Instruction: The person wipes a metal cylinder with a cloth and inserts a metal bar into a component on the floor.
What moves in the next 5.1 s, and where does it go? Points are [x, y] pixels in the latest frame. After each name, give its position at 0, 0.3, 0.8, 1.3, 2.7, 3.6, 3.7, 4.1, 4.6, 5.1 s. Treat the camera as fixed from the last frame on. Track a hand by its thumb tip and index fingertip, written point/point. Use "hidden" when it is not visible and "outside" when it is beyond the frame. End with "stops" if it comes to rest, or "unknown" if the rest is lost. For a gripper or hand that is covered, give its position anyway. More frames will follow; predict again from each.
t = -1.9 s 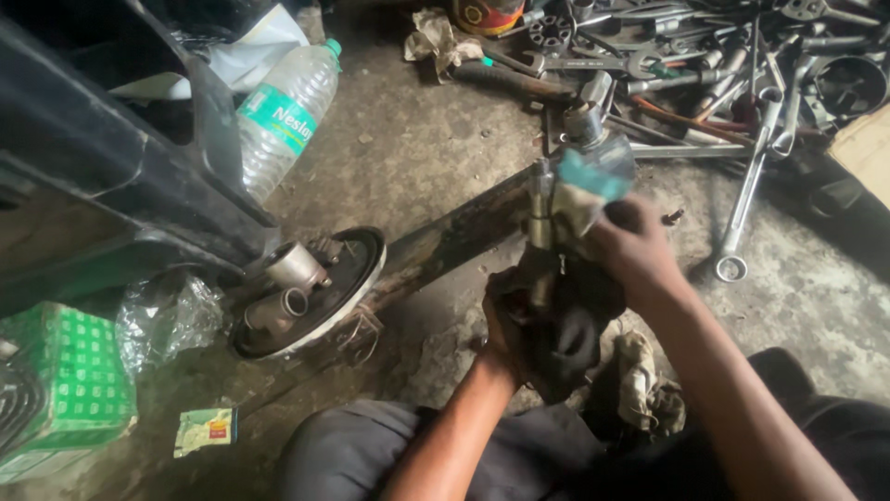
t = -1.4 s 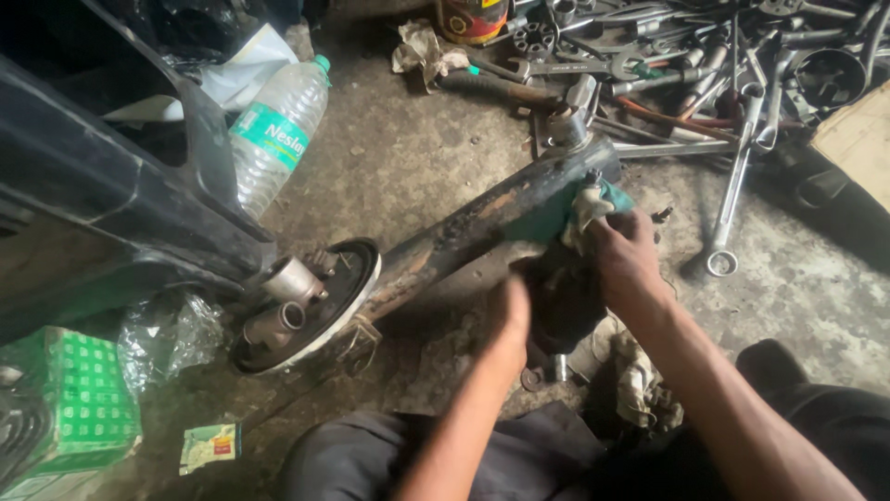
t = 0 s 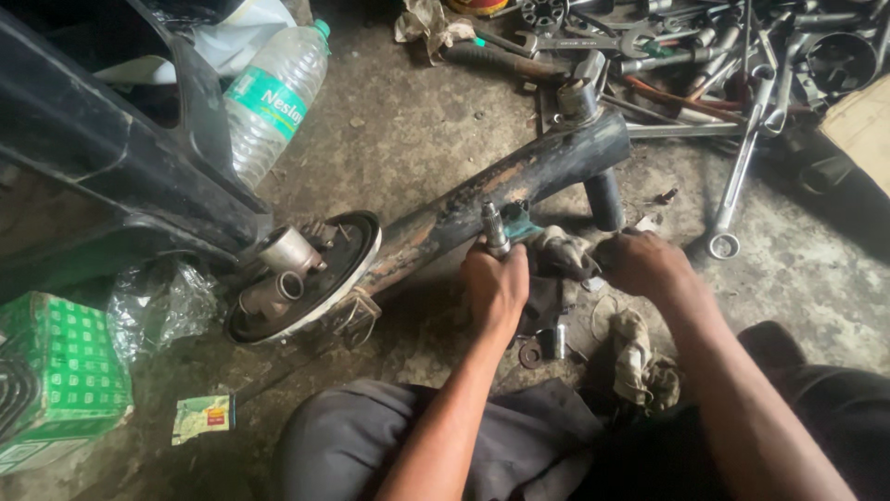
splined steel shaft: [496, 244] [501, 243] [509, 231] [515, 222] [545, 236] [508, 233] [502, 232] [501, 229] [507, 222] [509, 224]
dirty black and teal cloth: [548, 264] [525, 283] stops
flat metal saw blade: [642, 227] [643, 272] [645, 263] [612, 182] [585, 204] [630, 170] [626, 160] [582, 185] [601, 168] [583, 178]
left hand: [516, 246]/[513, 254] [520, 247]/[512, 242] [531, 240]/[522, 236] [537, 230]/[536, 256] [571, 269]/[544, 272] [547, 255]/[533, 248] [548, 244]/[544, 236] [542, 236]/[535, 234] [543, 227]/[537, 231] [544, 231]/[535, 253]
right hand: [609, 263]/[601, 252] [630, 251]/[653, 256] [673, 265]/[663, 256] [600, 181]/[613, 171] [568, 224]/[574, 219] [636, 153]/[638, 149] [627, 157]/[630, 154] [562, 203]/[578, 175] [590, 179]/[610, 154] [543, 193]/[549, 193]

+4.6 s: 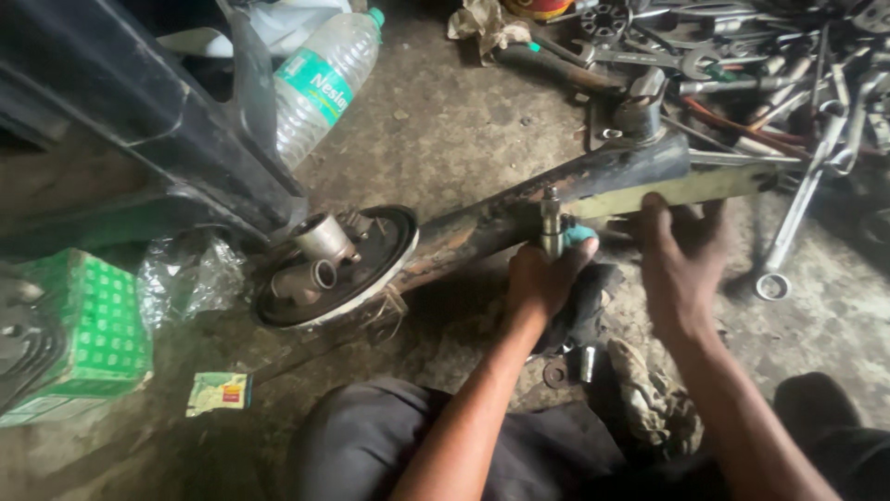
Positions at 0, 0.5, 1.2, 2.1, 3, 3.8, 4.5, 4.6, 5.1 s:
flat metal saw blade: [667, 191] [645, 198] [642, 177] [614, 206] [636, 183] [643, 169] [616, 171] [605, 176] [616, 167]
left hand: [590, 243]/[581, 246] [590, 248]/[576, 269] [588, 251]/[575, 254] [597, 268]/[583, 257] [588, 260]/[581, 261] [590, 251]/[565, 261] [589, 250]/[571, 256] [587, 252]/[572, 258] [588, 252]/[568, 263]
right hand: [651, 200]/[676, 177] [597, 209]/[603, 210] [599, 206]/[599, 199] [598, 240]/[610, 235] [590, 209]/[596, 205] [598, 198]/[600, 190] [583, 202]/[585, 198] stops

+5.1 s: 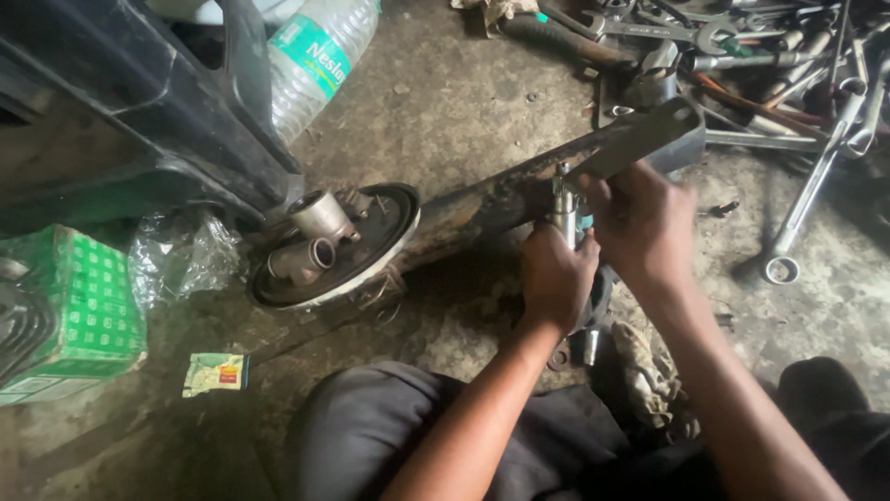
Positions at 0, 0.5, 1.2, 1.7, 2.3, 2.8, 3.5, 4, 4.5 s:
splined steel shaft: [565, 217] [563, 218] [562, 217] [559, 206] [550, 214] stops
flat metal saw blade: [630, 143] [632, 150] [602, 163] [663, 135] [663, 144] [653, 145] [624, 152] [640, 152] [635, 149]
left hand: [596, 234]/[575, 246] [590, 228]/[569, 238] [574, 242]/[571, 242] [587, 234]/[577, 238] [566, 218]/[549, 247] [571, 227]/[562, 255] [573, 218]/[562, 241] stops
right hand: [591, 179]/[594, 172] [587, 180]/[593, 174] [573, 185]/[586, 186] [609, 175]/[610, 171] [605, 174]/[605, 173] [603, 176]/[606, 174] [583, 184]/[590, 176] [605, 186]/[600, 174] [597, 184]/[596, 172]

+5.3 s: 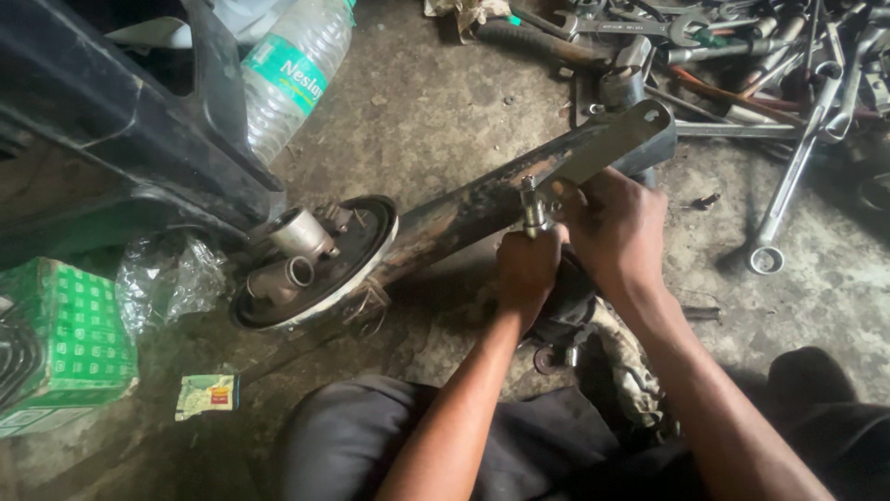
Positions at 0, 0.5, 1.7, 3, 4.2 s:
right hand: [564, 185]/[564, 178] [573, 186]/[570, 186] [573, 183]/[574, 176] [583, 183]/[577, 177] [572, 190]/[571, 180]

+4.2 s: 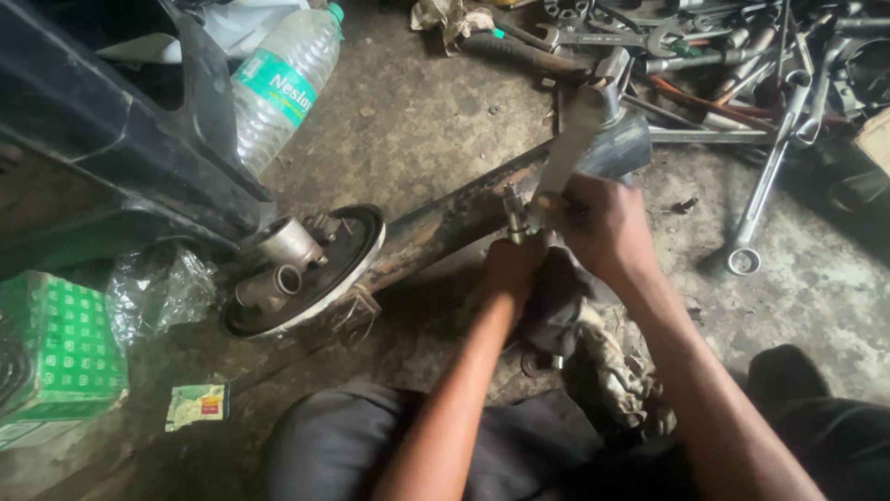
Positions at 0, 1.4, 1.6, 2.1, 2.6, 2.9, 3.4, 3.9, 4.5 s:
splined steel shaft: [516, 227] [520, 228] [515, 233] [524, 227] hidden hidden hidden hidden [526, 252]
dirty black and teal cloth: [555, 299] [555, 299] [555, 299] [588, 232] [544, 249] [548, 247] [592, 226] [570, 232] [560, 195]
flat metal saw blade: [566, 153] [558, 172] [533, 203] [748, 73] [608, 110] [623, 98] [684, 165] [712, 186] [674, 189]
left hand: [546, 237]/[536, 262] [544, 224]/[540, 255] [538, 227]/[541, 248] [552, 225]/[544, 247] [514, 241]/[537, 232] [517, 235]/[524, 230] [616, 180]/[589, 164] [586, 184]/[575, 169] [633, 217]/[617, 194]
right hand: [553, 195]/[552, 186] [594, 215]/[603, 199] [562, 223]/[590, 210] [656, 154]/[672, 137] [651, 151]/[637, 145] [584, 173]/[587, 144] [601, 188]/[605, 180] [635, 167]/[677, 150] [583, 211]/[585, 193]

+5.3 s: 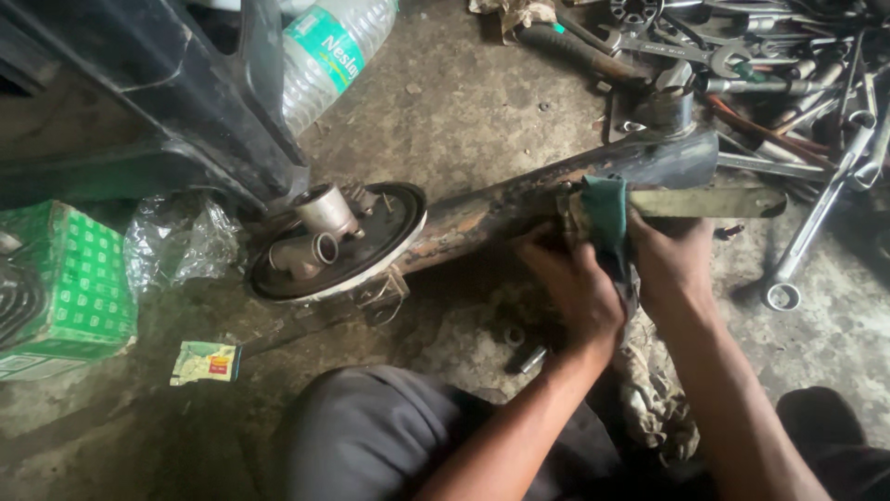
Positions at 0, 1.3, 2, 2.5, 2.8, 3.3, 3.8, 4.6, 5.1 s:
dirty black and teal cloth: [602, 230] [598, 228] [601, 229] [593, 226] [593, 228] [599, 232] [594, 246] [597, 243] [598, 233]
flat metal saw blade: [698, 203] [679, 214] [693, 212] [678, 218] [683, 211] [687, 217] [681, 210] [686, 212] [684, 203]
left hand: [581, 239]/[553, 227] [565, 222]/[583, 226] [563, 219]/[576, 224] [561, 219]/[578, 226] [566, 219]/[588, 237] [561, 220]/[567, 235] [555, 229]/[573, 232] [562, 224]/[564, 230] [570, 224]/[569, 235]
right hand: [622, 204]/[630, 192] [618, 209]/[621, 207] [611, 211]/[616, 202] [610, 211]/[611, 205] [611, 206]/[615, 198] [606, 217]/[616, 200] [606, 212]/[610, 206] [611, 219]/[613, 213] [615, 206]/[615, 203]

